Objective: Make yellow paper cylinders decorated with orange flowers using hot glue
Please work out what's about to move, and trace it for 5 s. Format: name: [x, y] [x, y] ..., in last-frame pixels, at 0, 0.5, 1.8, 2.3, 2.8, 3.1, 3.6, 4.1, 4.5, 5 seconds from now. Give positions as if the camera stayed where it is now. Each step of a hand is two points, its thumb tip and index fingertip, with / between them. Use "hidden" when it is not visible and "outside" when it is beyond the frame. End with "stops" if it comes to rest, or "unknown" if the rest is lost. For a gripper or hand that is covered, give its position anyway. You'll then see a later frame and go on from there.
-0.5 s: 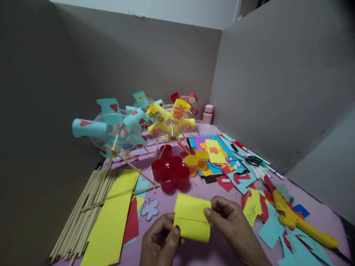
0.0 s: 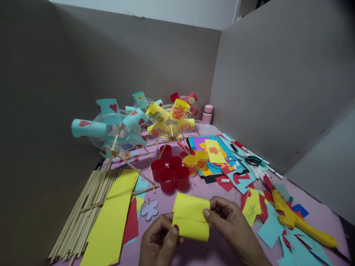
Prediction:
yellow paper cylinder with orange flower: [191, 217] [191, 218] [189, 211] [186, 207] [188, 208] [184, 206] [185, 211] [184, 211] [183, 204] [193, 204]
right hand: [203, 211]/[210, 219] [203, 211]/[210, 218] [200, 209]/[203, 222] [206, 204]/[197, 209] [193, 216]/[190, 216] [196, 216]/[190, 203] [190, 221]/[189, 220] [192, 216]/[190, 223] [202, 204]/[197, 199] [208, 197]/[205, 206]

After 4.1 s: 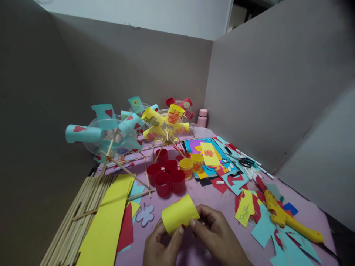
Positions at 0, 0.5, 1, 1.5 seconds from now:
yellow paper cylinder with orange flower: [180, 214] [179, 208] [189, 207] [159, 196]
left hand: [184, 225]/[183, 213] [172, 230]/[176, 222] [169, 229]/[176, 218] [156, 213]/[159, 215]
right hand: [188, 220]/[186, 226] [197, 207]/[193, 202] [203, 200]/[200, 209] [217, 186]/[215, 203]

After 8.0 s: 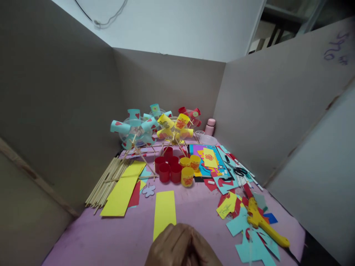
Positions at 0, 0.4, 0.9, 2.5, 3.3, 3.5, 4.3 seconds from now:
yellow paper strip with orange flower: [165, 216] [165, 216] [165, 216] [166, 223] [177, 232] [172, 242] [181, 232]
left hand: [188, 241]/[195, 239] [193, 239]/[192, 241] [188, 228]/[189, 239] [180, 213]/[181, 224] [162, 216]/[161, 199] [173, 225]/[174, 220] [176, 234]/[176, 245]
right hand: [182, 234]/[182, 240] [190, 229]/[192, 261] [186, 230]/outside [187, 218]/[192, 244] [181, 222]/[179, 221] [188, 216]/[183, 227] [198, 218]/[212, 192]

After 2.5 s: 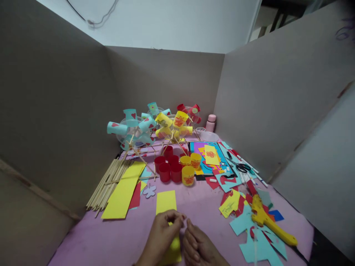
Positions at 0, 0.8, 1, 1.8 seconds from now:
yellow paper strip with orange flower: [168, 225] [178, 234] [174, 245] [183, 235]
left hand: [181, 214]/[182, 226] [162, 218]/[162, 200] [173, 228]/[175, 223] [177, 237]/[177, 248]
right hand: [188, 220]/[194, 246] [181, 225]/[180, 223] [188, 219]/[184, 229] [199, 221]/[214, 193]

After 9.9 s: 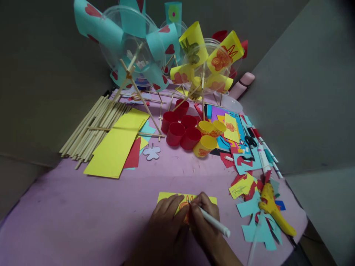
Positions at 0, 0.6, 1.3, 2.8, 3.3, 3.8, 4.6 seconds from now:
white marker pen: [211, 219] [214, 219] hidden [215, 218] [215, 217] [218, 218] [215, 217]

